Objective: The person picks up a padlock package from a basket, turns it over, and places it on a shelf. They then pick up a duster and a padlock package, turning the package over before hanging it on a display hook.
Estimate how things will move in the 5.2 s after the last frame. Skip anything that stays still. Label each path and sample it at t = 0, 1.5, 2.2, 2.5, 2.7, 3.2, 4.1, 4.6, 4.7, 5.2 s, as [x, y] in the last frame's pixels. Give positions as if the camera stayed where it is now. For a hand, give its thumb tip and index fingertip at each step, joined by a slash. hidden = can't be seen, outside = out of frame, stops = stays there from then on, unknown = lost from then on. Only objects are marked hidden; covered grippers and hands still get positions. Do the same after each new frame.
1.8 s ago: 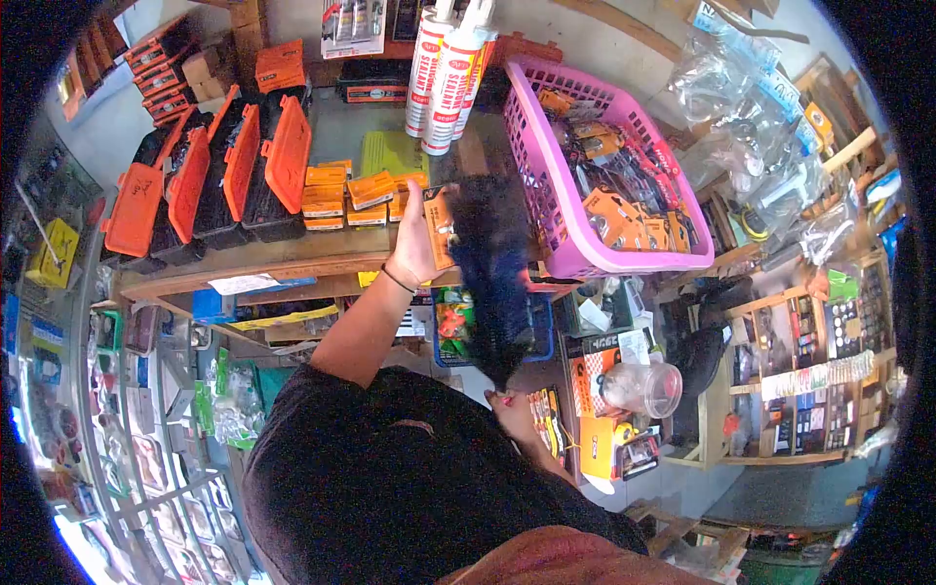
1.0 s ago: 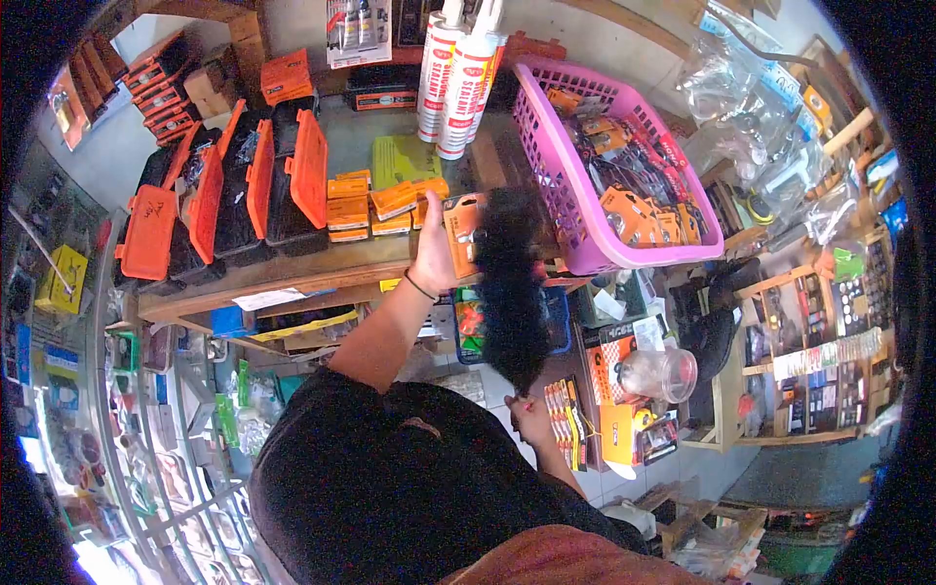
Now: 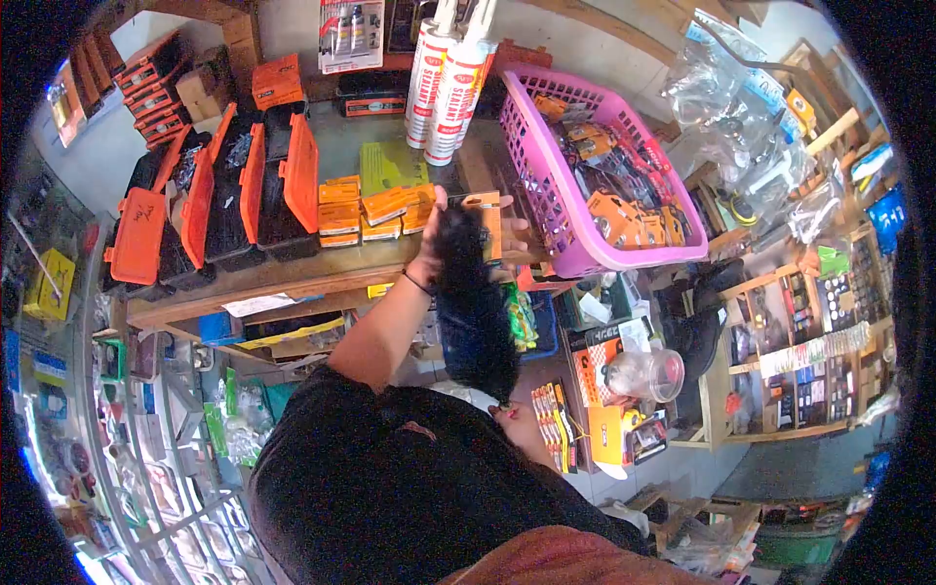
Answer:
black feather duster with pink handle: [474, 307] [506, 285] [470, 291] [489, 285] [454, 295] [465, 291] [467, 288] [453, 293] [494, 282] [469, 287]
orange padlock package: [484, 227] [477, 229] [504, 229] [474, 228] [497, 230] [499, 227] [505, 229] [497, 231] [480, 233] [511, 230]
left hand: [437, 184]/[512, 200] [440, 185]/[514, 192] [449, 186]/[518, 197] [448, 185]/[514, 192] [456, 181]/[527, 196] [457, 184]/[525, 197] [448, 187]/[522, 200] [455, 190]/[521, 202] [447, 191]/[520, 202] [454, 187]/[524, 199]
right hand: [491, 408]/[499, 421] [500, 392]/[507, 403] [494, 388]/[501, 398] [497, 384]/[505, 397] [495, 386]/[504, 398] [493, 385]/[500, 395] [494, 384]/[503, 397] [493, 384]/[500, 395] stops

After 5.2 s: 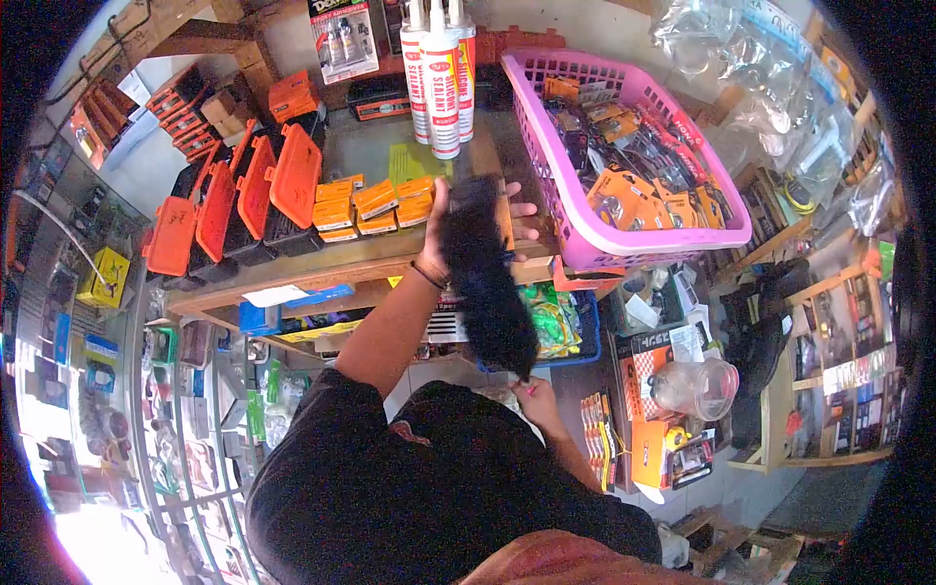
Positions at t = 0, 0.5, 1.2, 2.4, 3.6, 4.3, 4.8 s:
black feather duster with pink handle: [488, 284] [468, 290] [515, 278] [484, 284] [524, 274] [475, 292] [497, 286]
orange padlock package: [500, 216] [486, 218] [466, 219] [496, 217] [466, 225] [482, 219] [488, 212]
left hand: [436, 176]/[512, 182] [438, 173]/[522, 183] [437, 177]/[501, 184] [431, 178]/[509, 183] [426, 177]/[488, 172] [435, 174]/[518, 185] [433, 176]/[502, 179]

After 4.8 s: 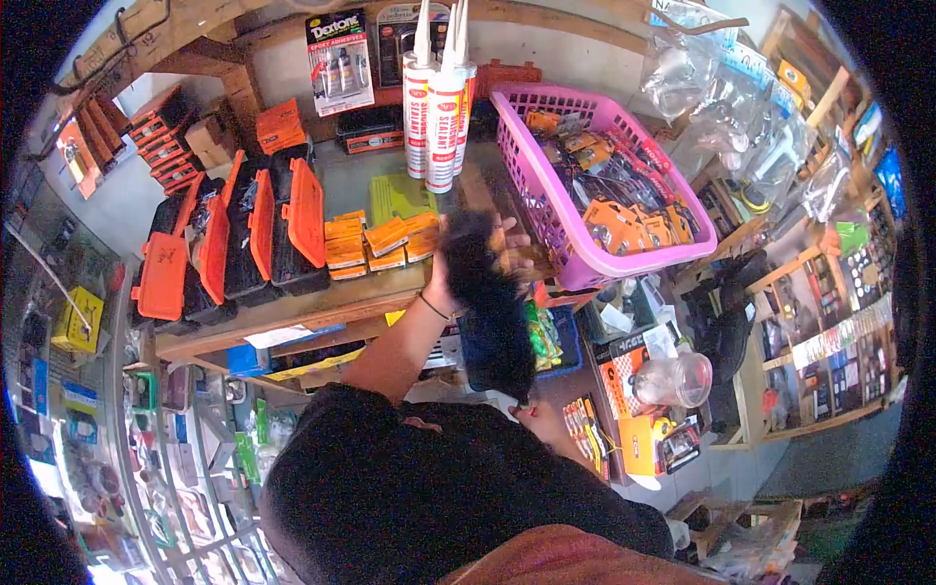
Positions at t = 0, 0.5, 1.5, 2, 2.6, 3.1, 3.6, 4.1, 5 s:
black feather duster with pink handle: [493, 310] [526, 301] [530, 308] [547, 305] [542, 305] [518, 311] [494, 317] [490, 320] [532, 310]
orange padlock package: [497, 246] [475, 263] [470, 227] [487, 250] [481, 252] [486, 248] [501, 248] [496, 248] [476, 251]
left hand: [446, 213]/[508, 214] [450, 220]/[503, 221] [476, 231]/[498, 224] [441, 217]/[507, 216] [443, 219]/[503, 216] [447, 218]/[507, 217] [453, 219]/[512, 222] [447, 220]/[512, 221] [443, 221]/[510, 219]
right hand: [512, 406]/[526, 422] [518, 408]/[525, 420] [527, 428]/[537, 430] [522, 418]/[529, 435] [515, 416]/[520, 429] [515, 418]/[522, 431] [511, 420]/[520, 433] [514, 418]/[522, 432] [517, 415]/[524, 428]

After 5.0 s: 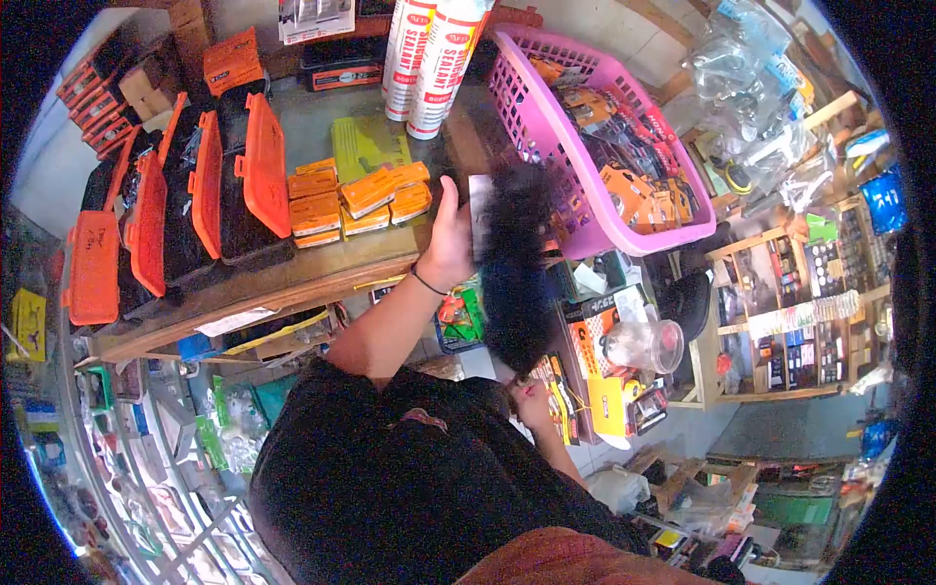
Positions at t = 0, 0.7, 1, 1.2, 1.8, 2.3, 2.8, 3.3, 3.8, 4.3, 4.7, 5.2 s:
black feather duster with pink handle: [518, 273] [477, 281] [498, 277] [475, 285] [517, 275] [502, 279] [487, 277] [478, 284] [485, 282] [495, 277] [510, 261] [488, 270]
orange padlock package: [481, 215] [510, 215] [517, 216] [505, 214] [481, 215] [512, 211] [512, 211] [508, 211] [502, 211] [502, 205] [475, 214] [506, 208]
right hand: [503, 387]/[510, 400] [502, 389]/[500, 392] [503, 388]/[502, 393] [504, 391]/[508, 398] [506, 388]/[513, 401] [508, 393]/[511, 403] [505, 383]/[510, 394] [508, 388]/[517, 398] [509, 389]/[515, 399] [506, 379]/[513, 387] [505, 371]/[515, 382] [508, 382]/[518, 390]

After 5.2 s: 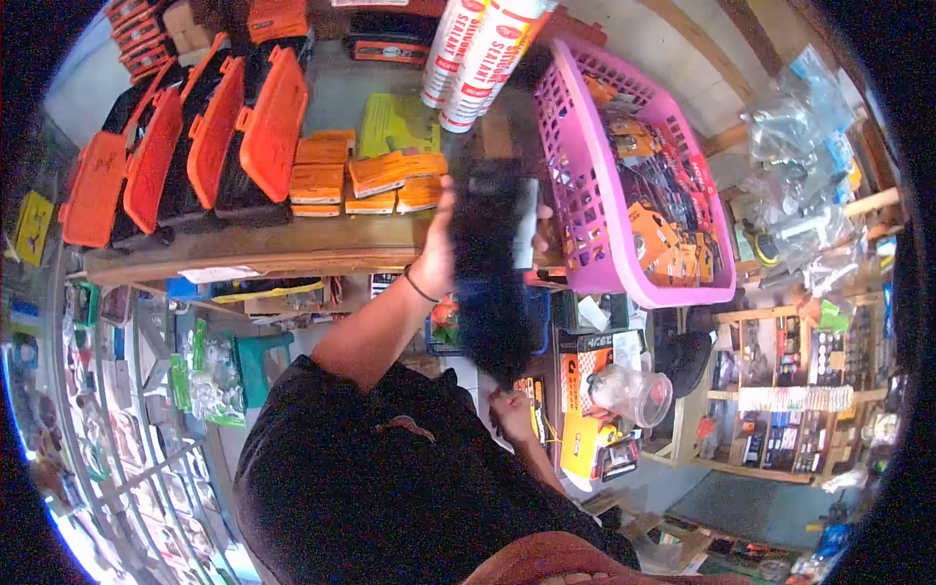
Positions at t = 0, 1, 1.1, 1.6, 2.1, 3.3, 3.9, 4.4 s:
black feather duster with pink handle: [491, 281] [456, 279] [534, 265] [551, 271] [520, 195] [518, 178] stops
orange padlock package: [519, 222] [511, 218] [489, 219] [492, 226] [380, 310] hidden hidden hidden
left hand: [451, 175]/[532, 195] [456, 178]/[533, 188] [450, 176]/[521, 180] [466, 186]/[513, 195] [347, 281]/[403, 274] unknown
right hand: [484, 399]/[492, 410] [500, 394]/[506, 401] [515, 385]/[517, 395] [532, 404]/[536, 414] [537, 289]/[518, 298] unknown

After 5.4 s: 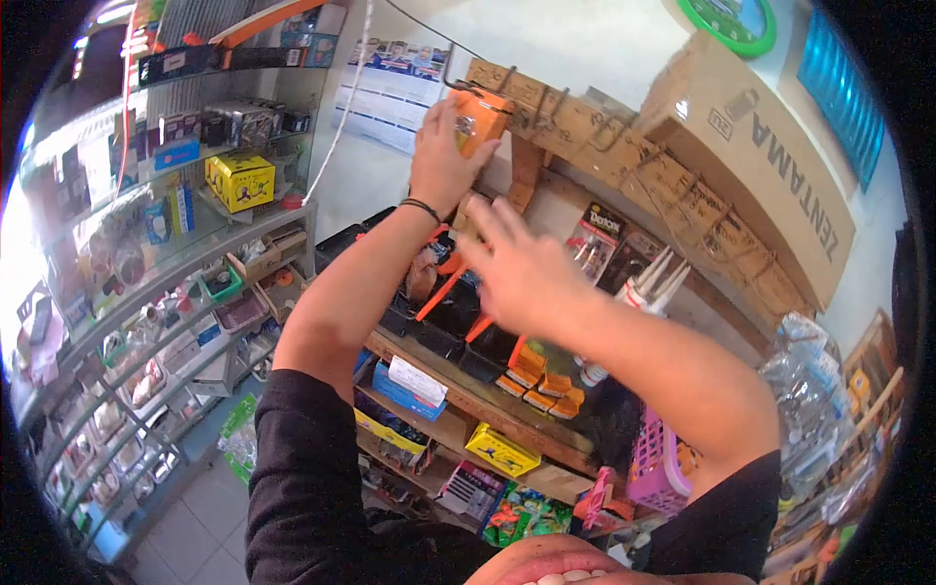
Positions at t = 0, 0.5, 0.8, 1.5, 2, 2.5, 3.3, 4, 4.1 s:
black feather duster with pink handle: [614, 427] [614, 427] [614, 427] [614, 427] [614, 427] [614, 427] [611, 428] [541, 508] [476, 507]
orange padlock package: hidden hidden hidden [690, 459] [708, 424] [704, 444] [482, 457] [497, 449] [519, 442]
left hand: [491, 141]/[454, 94] [495, 233]/[466, 197] [622, 394]/[627, 381] [686, 472]/[701, 438] [711, 446]/[716, 414] [711, 441]/[700, 382] [466, 419]/[497, 423] [481, 418]/[514, 434] [489, 420]/[521, 430]
right hand: [494, 279]/[478, 234] [626, 478]/[630, 458] [695, 470]/[700, 460] [709, 478]/[709, 478] [713, 471]/[719, 465] [703, 469]/[690, 478] [606, 478]/[594, 483] [512, 581]/outside [501, 583]/outside

